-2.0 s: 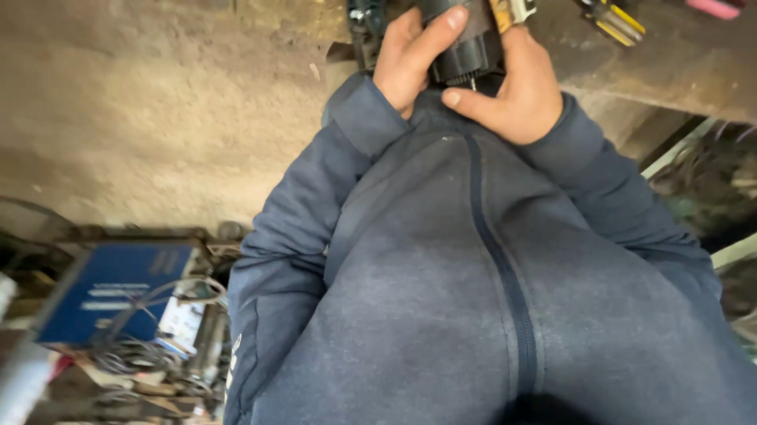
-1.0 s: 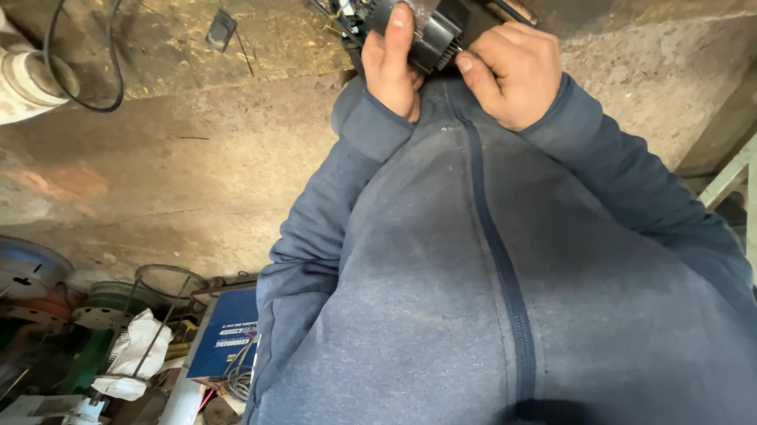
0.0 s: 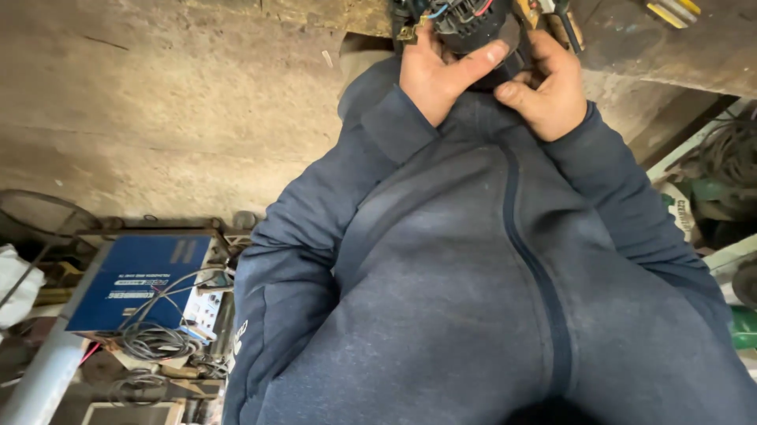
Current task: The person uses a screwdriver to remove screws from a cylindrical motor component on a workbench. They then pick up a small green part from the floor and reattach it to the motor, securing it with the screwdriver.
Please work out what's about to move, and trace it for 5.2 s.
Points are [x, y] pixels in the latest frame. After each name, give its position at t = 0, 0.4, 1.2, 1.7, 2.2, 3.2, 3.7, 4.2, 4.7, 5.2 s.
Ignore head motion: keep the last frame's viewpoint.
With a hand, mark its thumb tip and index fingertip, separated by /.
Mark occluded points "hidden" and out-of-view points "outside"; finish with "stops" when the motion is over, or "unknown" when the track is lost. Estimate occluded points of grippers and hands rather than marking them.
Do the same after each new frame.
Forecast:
black cylindrical motor with wires: [477, 34] [478, 37] [476, 29] [489, 7] outside outside outside outside [446, 15] [422, 31]
left hand: [491, 56]/[483, 13] [485, 47]/[477, 12] [480, 40]/[477, 9] [507, 12]/outside [495, 16]/outside [134, 21]/[131, 9] unknown
right hand: [500, 95]/[505, 46] [515, 83]/[527, 71] [509, 79]/[515, 83] unknown

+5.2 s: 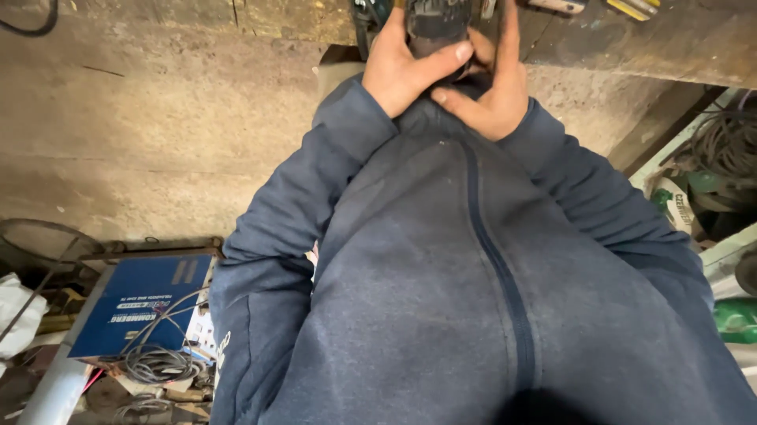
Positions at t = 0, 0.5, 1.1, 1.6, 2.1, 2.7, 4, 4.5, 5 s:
black cylindrical motor with wires: [440, 33] [404, 50] [393, 75] [395, 80] [394, 74] [395, 78] [396, 74] [392, 90] [376, 77]
large screwdriver with black and orange handle: [550, 5] [550, 5] [632, 25] [563, 54] [573, 48] [527, 66] [619, 101] [678, 56] [631, 80]
left hand: [460, 48]/[448, 7] [404, 105]/[410, 25] [397, 111]/[390, 43] [401, 112]/[392, 45] [402, 106]/[389, 43] [404, 103]/[394, 46] [403, 100]/[392, 48] [392, 117]/[389, 51] [395, 113]/[381, 46]
right hand: [442, 90]/[515, 5] [555, 45]/outside [753, 53]/[684, 38] [678, 52]/[585, 47] [631, 93]/[578, 74] [588, 73]/[514, 79] [615, 152]/[551, 122] [750, 64]/[725, 93] [729, 132]/[671, 89]

